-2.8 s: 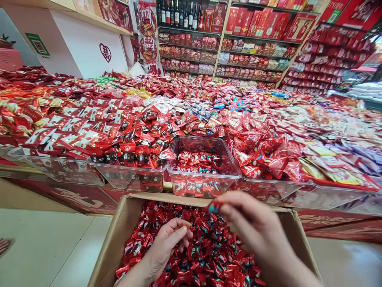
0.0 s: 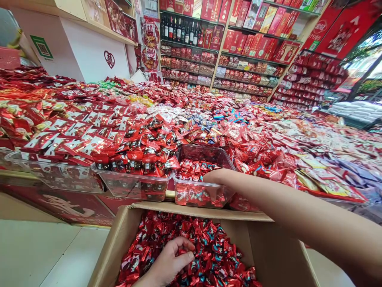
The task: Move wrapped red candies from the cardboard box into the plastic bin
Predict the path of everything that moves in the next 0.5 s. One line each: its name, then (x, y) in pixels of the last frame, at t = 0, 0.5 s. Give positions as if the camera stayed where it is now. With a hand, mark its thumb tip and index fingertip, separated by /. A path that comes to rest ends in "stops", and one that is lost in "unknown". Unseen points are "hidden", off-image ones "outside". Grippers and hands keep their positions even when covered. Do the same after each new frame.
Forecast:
left hand: (194, 253)/(194, 250) (186, 259)/(189, 233)
right hand: (213, 206)/(214, 200) (207, 182)/(206, 184)

